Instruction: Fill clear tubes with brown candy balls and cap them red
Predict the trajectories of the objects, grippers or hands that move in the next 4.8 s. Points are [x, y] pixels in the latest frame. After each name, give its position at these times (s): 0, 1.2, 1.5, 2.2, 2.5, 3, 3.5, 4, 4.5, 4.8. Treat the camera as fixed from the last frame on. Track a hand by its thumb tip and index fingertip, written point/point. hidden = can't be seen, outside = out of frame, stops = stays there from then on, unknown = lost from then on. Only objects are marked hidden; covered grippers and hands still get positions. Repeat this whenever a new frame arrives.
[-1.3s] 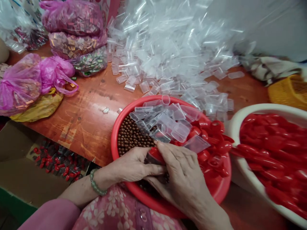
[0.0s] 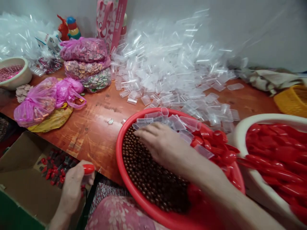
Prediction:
clear plastic tube: hidden [156, 164] [153, 163] [145, 161] [148, 160] [150, 159] [148, 158] [140, 159] [151, 166] [147, 163]
handful of brown candy balls: hidden hidden hidden [150, 158] [156, 158] [156, 155] [151, 156] [142, 156] [152, 164] [148, 161]
left hand: [85, 164]/[95, 174] [157, 199]/[132, 145] [159, 196]/[135, 151] [152, 175]/[143, 143] [147, 165]/[146, 141] [145, 164]/[151, 148] [143, 165]/[151, 150] [151, 163]/[148, 162] [158, 169]/[161, 165] [157, 167]/[159, 165]
right hand: [141, 142]/[132, 138] [155, 161]/[159, 165] [157, 166]/[156, 175] [145, 165]/[141, 152] [154, 169]/[147, 151] [154, 166]/[165, 169] [150, 165]/[161, 169] [198, 179]/[201, 177] [186, 168]/[197, 165] [199, 169]/[198, 167]

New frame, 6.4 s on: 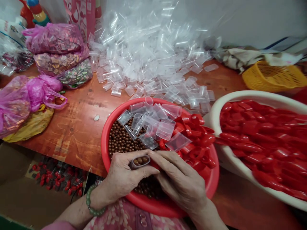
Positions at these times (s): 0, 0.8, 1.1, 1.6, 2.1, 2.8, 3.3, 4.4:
clear plastic tube: [140, 163] [142, 168] [138, 169] [140, 169] [140, 172] [133, 185] hidden hidden
red cap: [155, 164] [168, 162] [143, 166] [138, 165] [141, 160] [132, 171] hidden hidden
clear plastic tube: hidden hidden hidden hidden hidden hidden [165, 130] [128, 139]
left hand: [160, 169]/[162, 156] [166, 181]/[151, 176] [163, 182]/[143, 180] [159, 182]/[150, 183] [154, 177]/[148, 181] unknown
right hand: [155, 165]/[150, 151] [168, 165]/[164, 148] [149, 170]/[140, 164] [136, 186]/[132, 154] [134, 176]/[135, 149] [127, 184]/[124, 159] [162, 133]/[163, 132] [133, 140]/[130, 137]

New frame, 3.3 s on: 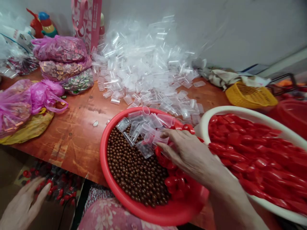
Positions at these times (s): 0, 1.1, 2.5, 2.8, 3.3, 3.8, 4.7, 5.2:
clear plastic tube: [161, 138] [126, 145] [135, 165] [129, 156] [121, 154] [127, 162] [129, 164] [135, 167]
right hand: [158, 140]/[159, 139] [131, 146]/[128, 143] [131, 155]/[132, 159] [132, 148]/[133, 159] [138, 169]/[131, 174] [136, 158]/[131, 163] [144, 164]/[138, 166] [148, 172]/[145, 164]

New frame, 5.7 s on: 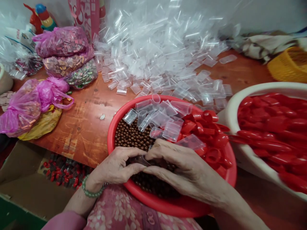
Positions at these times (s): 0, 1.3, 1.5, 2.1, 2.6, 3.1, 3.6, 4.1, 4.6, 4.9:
clear plastic tube: [138, 162] [139, 157] [148, 163] [148, 165] [150, 161] [152, 162] [156, 171] [153, 170] [153, 164] [155, 166]
red cap: hidden [189, 171] [181, 169] [179, 175] [170, 170] [187, 161] [171, 156] [156, 160] [153, 156] [156, 157]
left hand: [146, 168]/[152, 163] [150, 167]/[154, 160] [159, 171]/[160, 162] [169, 180]/[158, 161] [173, 175]/[159, 160] [162, 180]/[168, 159] [163, 178]/[173, 161] [162, 177]/[168, 172] [160, 167]/[168, 165] [167, 171]/[173, 169]
right hand: [146, 165]/[149, 165] [208, 181]/[201, 176] [187, 171]/[177, 168] [192, 156]/[186, 157] [170, 167]/[163, 153] [183, 163]/[180, 148] [171, 158]/[174, 150] [158, 164]/[154, 160] [146, 174]/[151, 146] [146, 174]/[150, 148]

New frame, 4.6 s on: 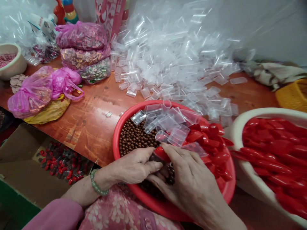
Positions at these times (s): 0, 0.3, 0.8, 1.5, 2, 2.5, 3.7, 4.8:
clear plastic tube: [158, 162] [161, 163] [152, 176] [62, 168] hidden hidden hidden hidden
red cap: [162, 153] [163, 155] [103, 158] [62, 160] hidden hidden hidden hidden
clear plastic tube: [164, 154] [164, 154] [164, 154] [159, 154] [155, 159] [141, 150] [140, 144] [145, 150]
left hand: [164, 166]/[172, 166] [172, 170]/[178, 169] [151, 147]/[166, 162] [58, 156]/[66, 160] [69, 151]/[68, 147] [132, 153]/[131, 138] [146, 150]/[151, 143] [151, 156]/[157, 146]
right hand: [151, 170]/[161, 144] [150, 170]/[160, 145] [146, 173]/[149, 155] [164, 157]/[162, 151] [158, 161]/[155, 157] [142, 155]/[141, 153] [154, 159]/[148, 156] [210, 176]/[202, 173]

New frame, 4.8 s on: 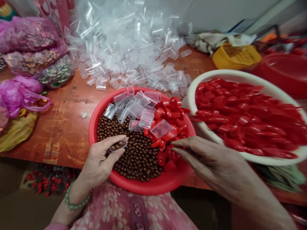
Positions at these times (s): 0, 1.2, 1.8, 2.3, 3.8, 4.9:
clear plastic tube: [118, 147] [121, 148] [118, 146] [121, 150] [124, 152] [130, 163]
red cap: hidden [136, 146] [135, 154] [136, 132] [125, 144] [129, 149]
left hand: [124, 150]/[128, 138] [137, 158]/[132, 140] [139, 154]/[129, 141] [135, 152]/[133, 146] [138, 156]/[137, 152] [125, 139]/[130, 151]
right hand: [175, 150]/[169, 149] [144, 133]/[147, 130] [136, 153]/[129, 145] [136, 137]/[138, 127] [126, 156]/[122, 142] [131, 164]/[124, 147]

